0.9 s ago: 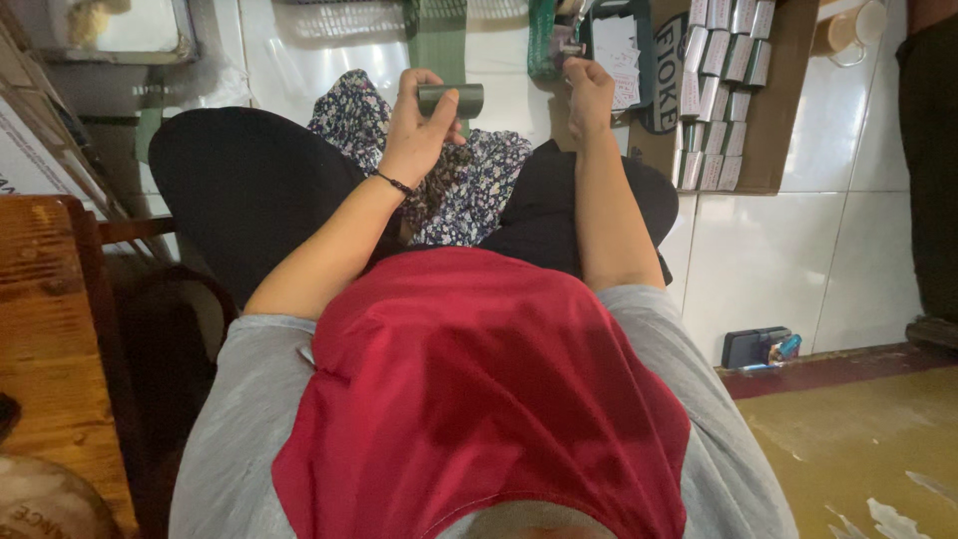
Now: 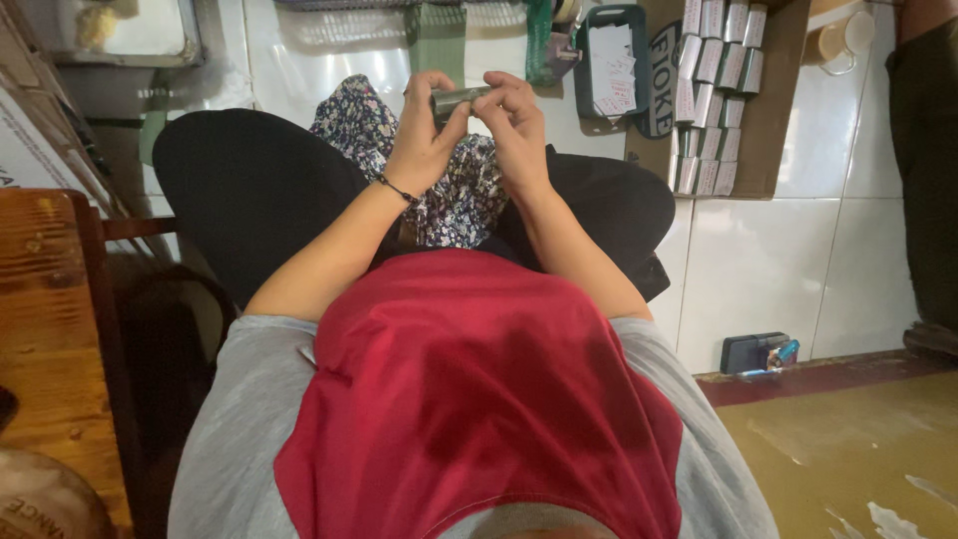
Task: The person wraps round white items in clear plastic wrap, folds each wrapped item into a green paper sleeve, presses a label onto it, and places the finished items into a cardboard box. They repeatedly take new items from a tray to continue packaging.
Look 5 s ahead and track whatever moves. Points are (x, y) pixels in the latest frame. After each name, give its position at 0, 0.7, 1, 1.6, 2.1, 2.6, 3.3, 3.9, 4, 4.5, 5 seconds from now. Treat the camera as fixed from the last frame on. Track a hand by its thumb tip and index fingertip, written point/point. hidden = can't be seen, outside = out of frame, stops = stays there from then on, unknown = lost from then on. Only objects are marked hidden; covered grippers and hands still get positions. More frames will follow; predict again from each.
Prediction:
green paper-sleeved packet with white label: (460, 102) (457, 104) (482, 141) (508, 168) (489, 201) (583, 135) (724, 109) (719, 98) stops
left hand: (465, 106)/(445, 84) (453, 96)/(444, 86) (475, 155)/(484, 124) (500, 197)/(523, 115) (477, 220)/(505, 151) (462, 208)/(475, 134) (440, 184)/(445, 131) (439, 188)/(442, 147) (438, 188)/(443, 146) (445, 184)/(445, 146) (441, 180)/(441, 147)
right hand: (480, 106)/(478, 110) (458, 136)/(486, 111) (489, 158)/(493, 119) (512, 194)/(529, 175) (495, 222)/(504, 209) (586, 158)/(598, 157) (717, 90)/(729, 88) (469, 52)/(480, 10) (466, 43)/outside (478, 34)/(476, 15) (460, 45)/outside

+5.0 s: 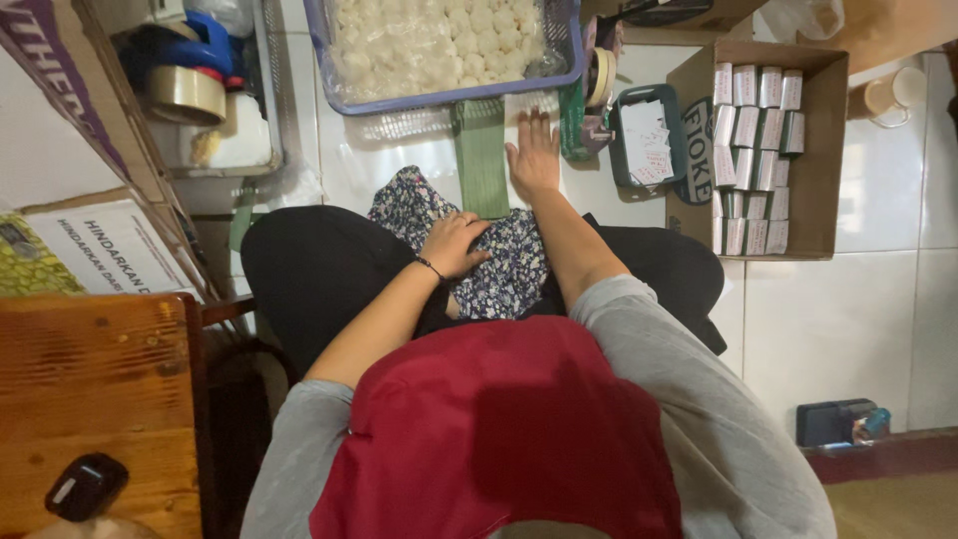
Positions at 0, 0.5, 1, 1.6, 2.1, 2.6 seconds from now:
clear plastic wrap sheet: (531, 150) (531, 150) (535, 142) (506, 192) (504, 197) (493, 158)
left hand: (488, 257)/(487, 226) (487, 252)/(486, 221) (494, 226)/(488, 198) (478, 166)/(475, 170) (473, 165)/(473, 169) (431, 144)/(434, 153)
right hand: (503, 138)/(521, 98) (516, 125)/(517, 118) (549, 103)/(549, 100) (535, 147)/(504, 154) (516, 152)/(508, 146) (549, 155)/(557, 140)

